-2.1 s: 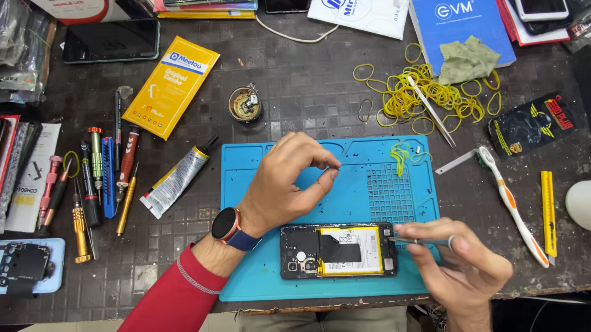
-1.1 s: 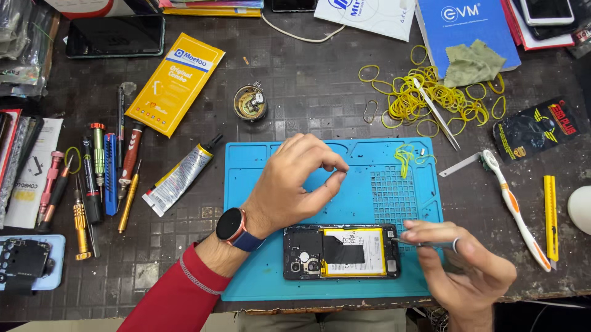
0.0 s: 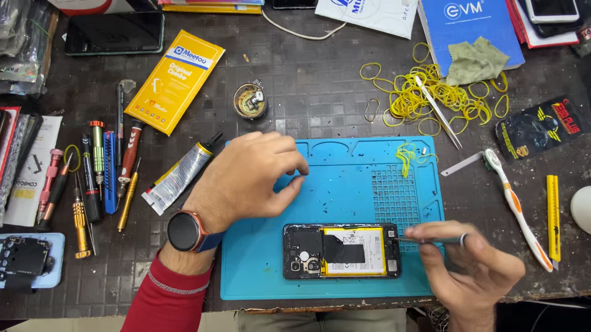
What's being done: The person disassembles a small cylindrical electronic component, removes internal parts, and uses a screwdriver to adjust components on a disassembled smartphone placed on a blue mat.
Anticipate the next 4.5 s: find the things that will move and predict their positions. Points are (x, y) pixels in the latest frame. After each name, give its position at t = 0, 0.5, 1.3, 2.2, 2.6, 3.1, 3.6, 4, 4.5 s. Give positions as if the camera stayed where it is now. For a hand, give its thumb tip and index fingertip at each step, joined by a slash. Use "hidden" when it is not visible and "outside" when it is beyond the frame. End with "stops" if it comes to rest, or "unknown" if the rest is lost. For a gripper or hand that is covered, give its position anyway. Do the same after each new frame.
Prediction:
silver precision screwdriver: (432, 240) (436, 248) (432, 243) (438, 263) (436, 263) (459, 255) (442, 240) (437, 236) (439, 235)
left hand: (300, 185)/(298, 175) (302, 197)/(297, 189) (325, 178)/(319, 174) (367, 229)/(362, 234) (367, 228)/(360, 232) (366, 221)/(376, 225) (367, 233)/(375, 233) stops
right hand: (421, 247)/(472, 235) (415, 250)/(481, 242) (412, 244)/(465, 232) (435, 262)/(471, 259) (431, 271)/(432, 261) (455, 247)/(505, 259) (438, 236)/(485, 242) (433, 233)/(481, 238) (432, 231)/(485, 237)

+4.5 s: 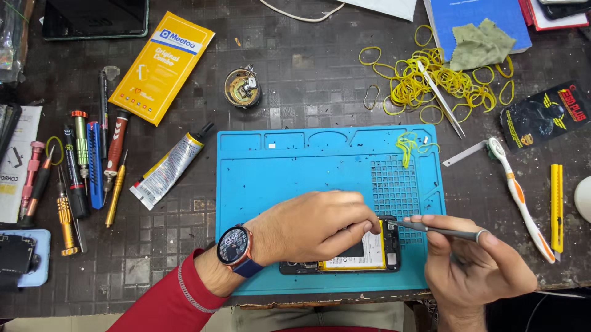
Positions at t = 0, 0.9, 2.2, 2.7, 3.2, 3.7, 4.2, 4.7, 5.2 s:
silver precision screwdriver: (439, 231) (436, 231) (416, 217) (416, 222) (414, 224) (410, 221) (412, 227) (414, 226) (421, 215)
left hand: (363, 231)/(371, 230) (364, 230)/(372, 230) (307, 169)/(305, 163) (290, 188)/(292, 169) (291, 184)/(294, 177) (282, 179)/(292, 172) (287, 181)/(291, 173) (290, 177)/(289, 169) (305, 157)/(303, 160)
right hand: (431, 227)/(486, 234) (431, 228)/(485, 234) (405, 228)/(445, 204) (403, 228)/(454, 211) (404, 230)/(453, 218) (399, 230)/(445, 214) (399, 231)/(451, 219) (406, 230)/(452, 217) (401, 221)/(458, 204)

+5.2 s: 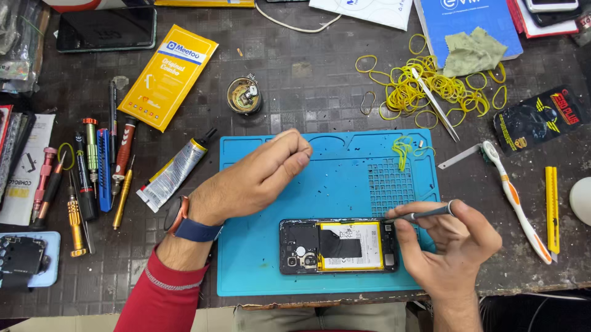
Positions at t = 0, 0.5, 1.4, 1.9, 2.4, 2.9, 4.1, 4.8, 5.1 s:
silver precision screwdriver: (418, 215) (479, 249) (420, 230) (417, 240) (455, 232) (471, 275) (423, 283) (422, 290) (419, 291)
left hand: (305, 159)/(304, 163) (343, 203)/(341, 223) (349, 202)/(347, 221) (352, 202)/(348, 221) (326, 170)/(337, 204) (217, 111)/(251, 162) (222, 113)/(258, 162) (300, 185)/(296, 168) (297, 190)/(294, 183)
right hand: (400, 221)/(454, 203) (446, 231)/(549, 260) (387, 216)/(475, 239) (384, 222)/(471, 251) (420, 223)/(520, 248) (468, 270)/(446, 261) (451, 283)/(434, 266) (403, 280)/(431, 271) (408, 282)/(451, 281)

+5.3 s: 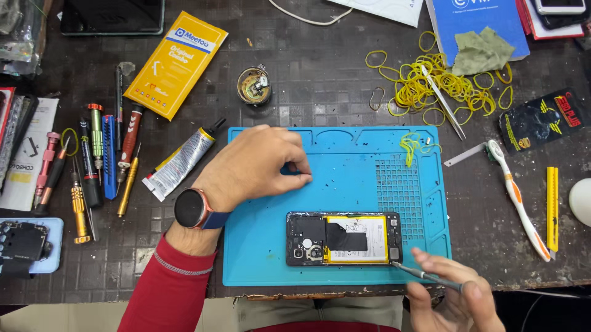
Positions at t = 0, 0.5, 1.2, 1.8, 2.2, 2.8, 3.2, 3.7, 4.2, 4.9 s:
silver precision screwdriver: (427, 277) (423, 275) (425, 281) (424, 277) (426, 278) (425, 285) (420, 280) (469, 240) (409, 202) (410, 205)
left hand: (303, 178)/(301, 173) (319, 158)/(311, 153) (341, 180)/(331, 187) (345, 179)/(332, 194) (347, 180)/(331, 194) (346, 183)/(340, 190) (346, 191)/(341, 195) (345, 186)/(336, 201) (344, 186)/(340, 199) (346, 185)/(342, 198)
right hand: (413, 278)/(468, 275) (420, 277)/(459, 273) (413, 277)/(462, 279) (419, 276)/(445, 268) (417, 278)/(461, 272) (418, 276)/(417, 265) (403, 269)/(448, 265) (442, 235)/(529, 239) (387, 195)/(466, 192) (386, 198)/(464, 205)

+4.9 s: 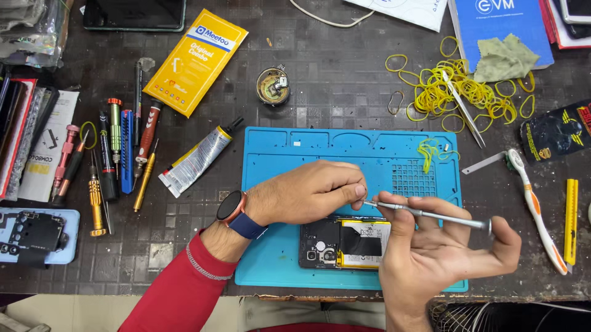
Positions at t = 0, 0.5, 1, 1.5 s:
silver precision screwdriver: (427, 214) (460, 235) (465, 255) (449, 254)
right hand: (401, 205)/(484, 216) (429, 233)/(526, 242) (435, 253)/(528, 263) (424, 251)/(498, 253)

